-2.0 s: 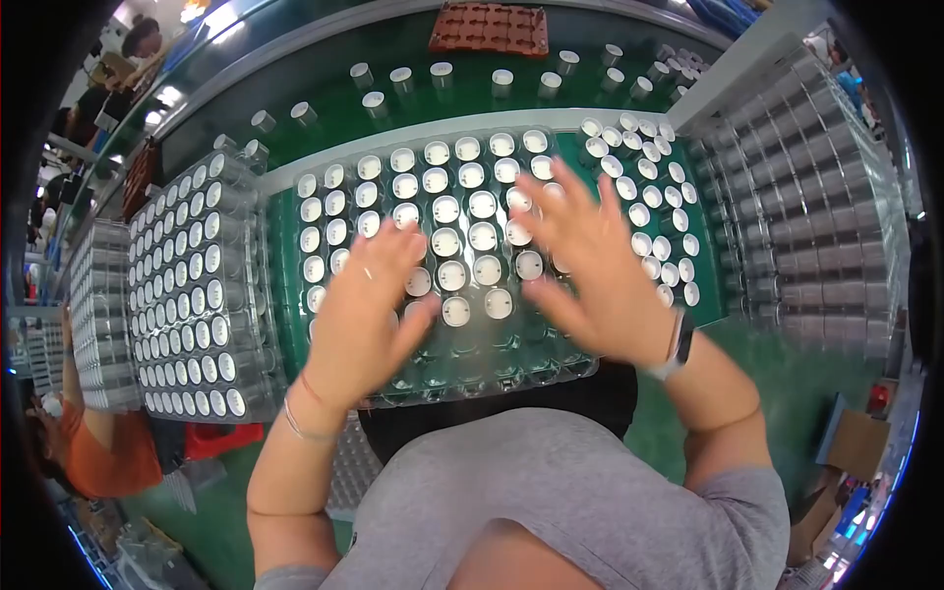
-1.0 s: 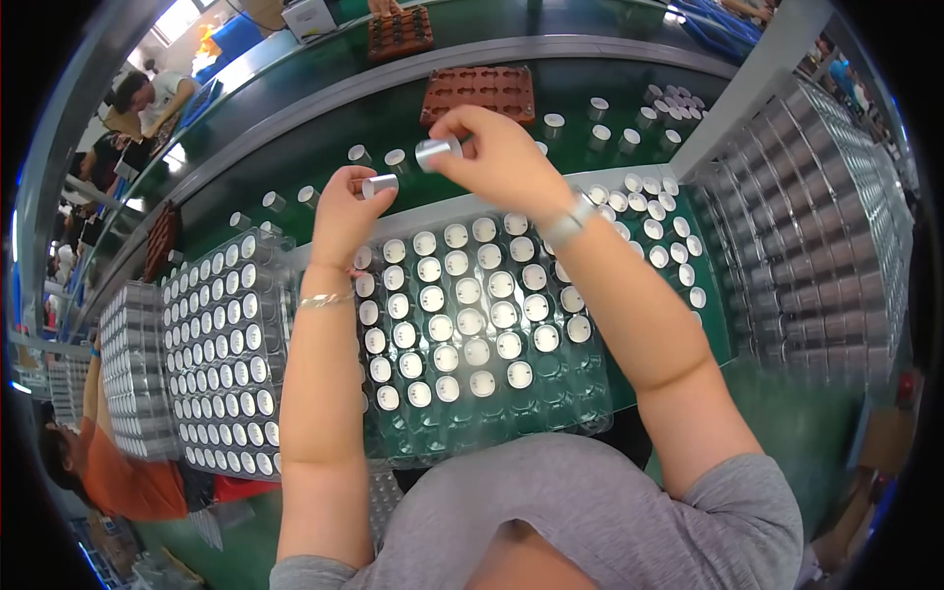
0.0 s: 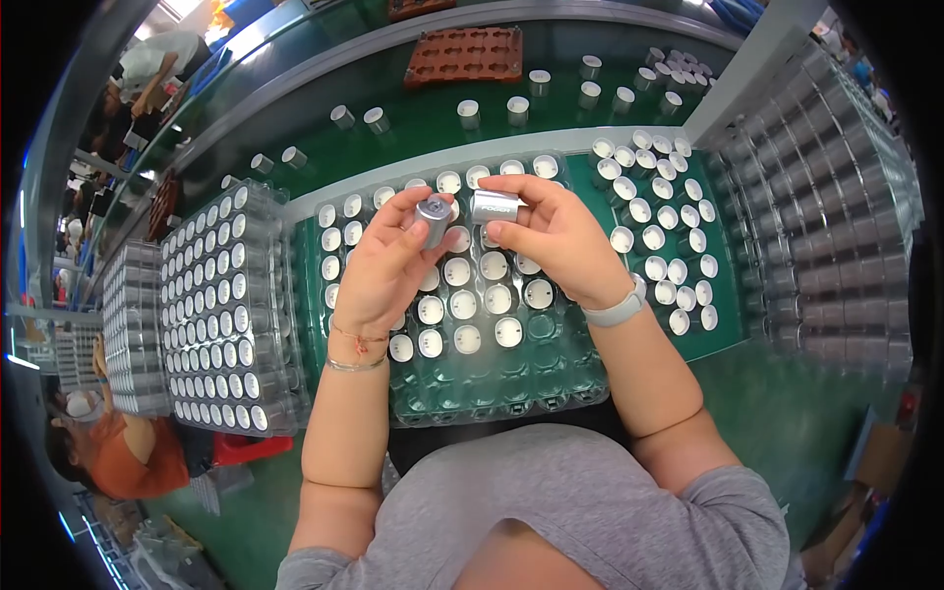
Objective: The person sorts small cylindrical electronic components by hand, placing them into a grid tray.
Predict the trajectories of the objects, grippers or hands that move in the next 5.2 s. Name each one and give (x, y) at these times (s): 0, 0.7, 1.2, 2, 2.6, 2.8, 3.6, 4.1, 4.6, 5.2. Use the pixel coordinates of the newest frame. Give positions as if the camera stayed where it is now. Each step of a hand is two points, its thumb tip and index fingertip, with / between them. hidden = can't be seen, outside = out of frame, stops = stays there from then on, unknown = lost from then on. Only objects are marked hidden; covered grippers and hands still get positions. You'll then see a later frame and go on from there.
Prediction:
left hand: (418, 223)/(430, 191) (419, 225)/(424, 190) (444, 239)/(429, 187) (446, 239)/(431, 187) (446, 237)/(431, 187) (444, 236)/(429, 187) (445, 239)/(429, 190) (436, 234)/(419, 209) (454, 246)/(428, 197) unknown

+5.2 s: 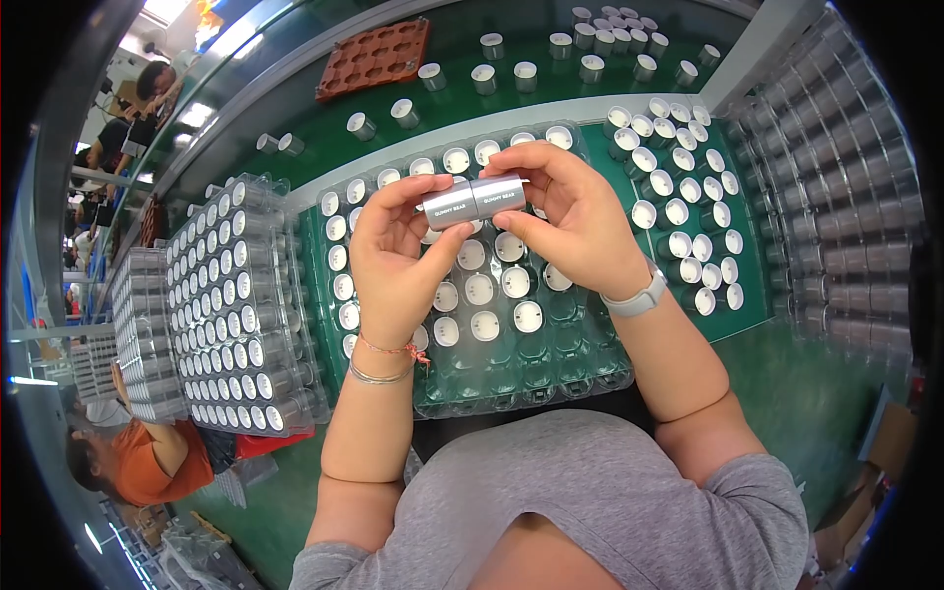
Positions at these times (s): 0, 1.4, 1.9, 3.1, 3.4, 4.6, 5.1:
silver cylinder with white cap: (499, 195) (500, 198) (501, 199) (499, 203) (514, 178) (511, 176) (503, 202)
right hand: (503, 220)/(494, 163) (506, 223)/(494, 172) (506, 223)/(495, 173) (507, 230)/(500, 176) (522, 190)/(517, 151) (524, 180)/(503, 141) (499, 236)/(493, 178)

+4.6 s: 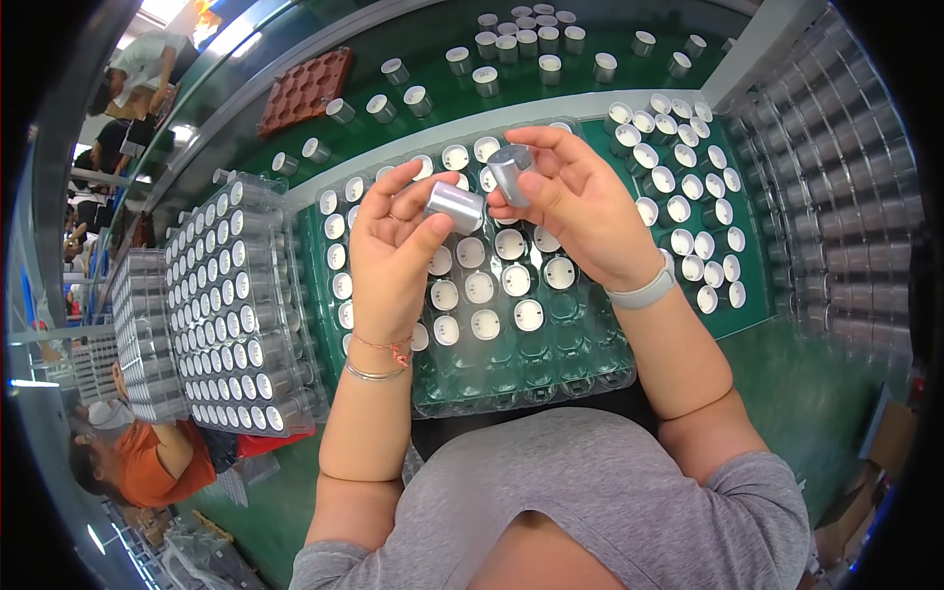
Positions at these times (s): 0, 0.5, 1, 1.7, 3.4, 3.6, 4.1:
silver cylinder with white cap: (512, 173) (504, 199) stops
left hand: (450, 219)/(427, 165) (485, 239)/(440, 166) (483, 240)/(443, 168) (483, 240)/(444, 169) stops
right hand: (525, 177)/(503, 137) (500, 234)/(493, 175) (500, 240)/(489, 181) stops

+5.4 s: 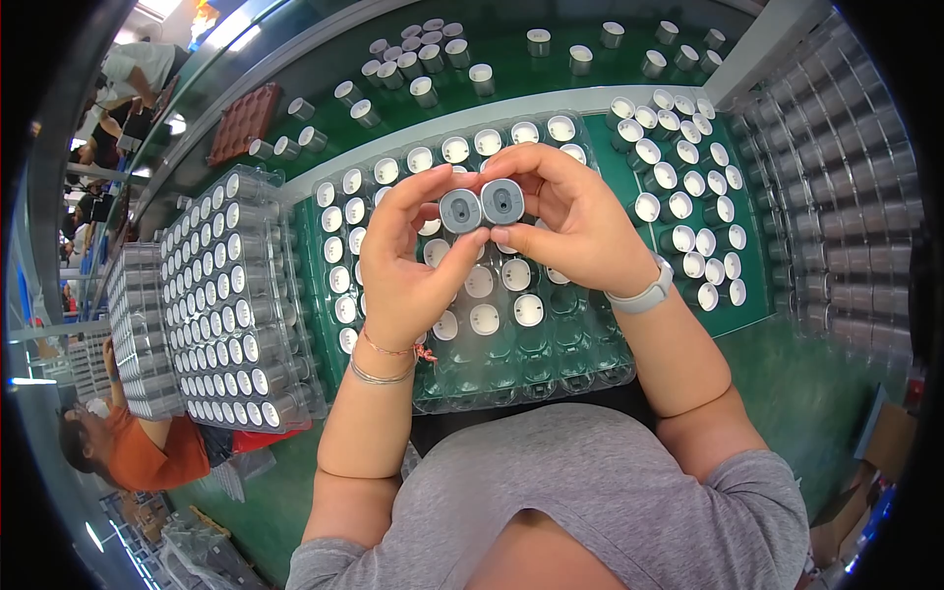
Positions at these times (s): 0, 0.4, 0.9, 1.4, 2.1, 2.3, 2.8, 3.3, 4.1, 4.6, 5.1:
silver cylinder with white cap: (460, 209) (460, 209) (456, 204) (452, 202) (458, 198) (458, 200) (470, 209) (474, 212) (605, 269) (604, 294) (603, 295)
silver cylinder with white cap: (501, 201) (500, 199) (502, 188) (504, 181) (599, 239) (598, 305) (571, 304) stops
left hand: (481, 235)/(447, 168) (479, 234)/(448, 166) (479, 227)/(446, 164) (469, 214)/(441, 173) (452, 201)/(448, 168) (452, 201)/(452, 170) (466, 208)/(462, 177) (469, 211)/(468, 181) (548, 299)/(554, 253) (548, 327)/(559, 319) (546, 331)/(557, 326)
right hand: (498, 241)/(484, 175) (497, 238)/(484, 173) (500, 225)/(489, 163) (503, 200)/(497, 155) (595, 252)/(589, 194) (600, 324)/(597, 290) (576, 331)/(549, 287) (572, 357)/(555, 282) (620, 293)/(608, 252) (615, 321)/(594, 278) (591, 356)/(589, 282)

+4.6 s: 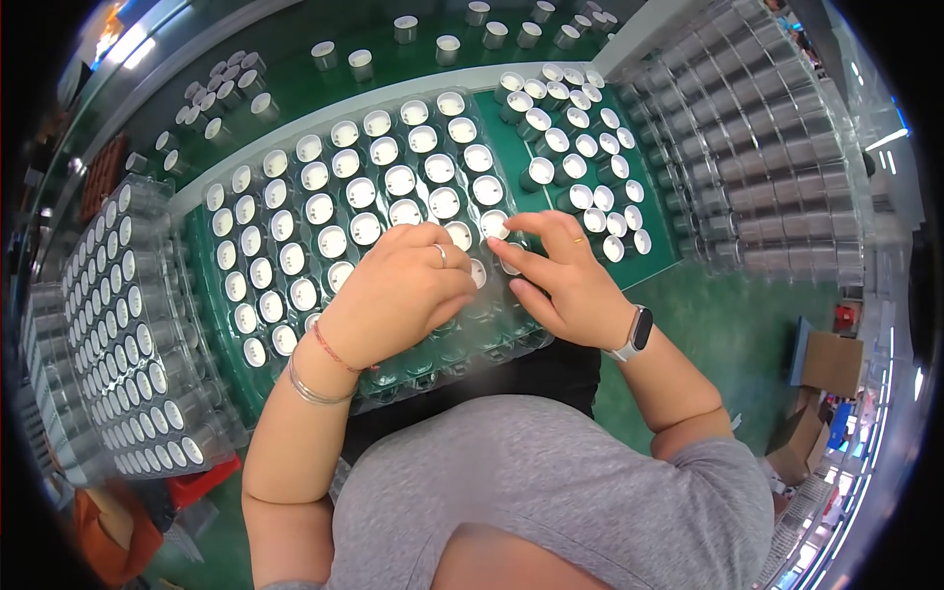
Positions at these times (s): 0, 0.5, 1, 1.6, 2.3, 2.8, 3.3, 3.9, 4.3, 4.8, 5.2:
silver cylinder with white cap: (406, 28) (406, 28) (406, 28) (387, 9) (389, 166) (379, 191) (370, 190) stops
silver cylinder with white cap: (447, 49) (447, 49) (447, 49) (400, 32) (452, 203) (423, 178) stops
left hand: (457, 302)/(467, 291) (456, 306)/(467, 298) (468, 286)/(480, 270) (476, 277)/(480, 259) (362, 169)/(373, 150) (360, 179)/(373, 164) (395, 202)/(366, 158) (391, 200)/(367, 157) (395, 206)/(371, 156) stops
right hand: (524, 285)/(497, 244) (506, 325)/(491, 252) (411, 61)/(422, 6) (363, 20)/(379, 11) (424, 177)/(407, 145) (421, 157)/(402, 161) (422, 181)/(402, 148) (416, 202)/(399, 143) (424, 198)/(395, 146) stops

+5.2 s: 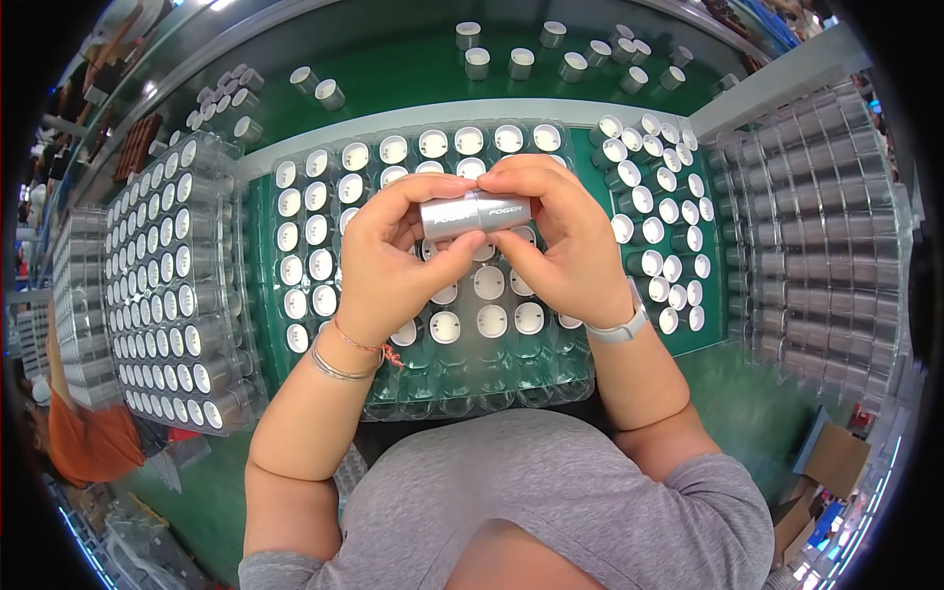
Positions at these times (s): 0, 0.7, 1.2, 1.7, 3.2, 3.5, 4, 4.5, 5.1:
left hand: (475, 240)/(463, 185) (469, 227)/(464, 190) (451, 199)/(458, 192) (477, 234)/(467, 182) stops
right hand: (502, 236)/(485, 184) (496, 233)/(486, 190) (502, 220)/(495, 180) (500, 216)/(496, 163) (495, 221)/(486, 169) stops

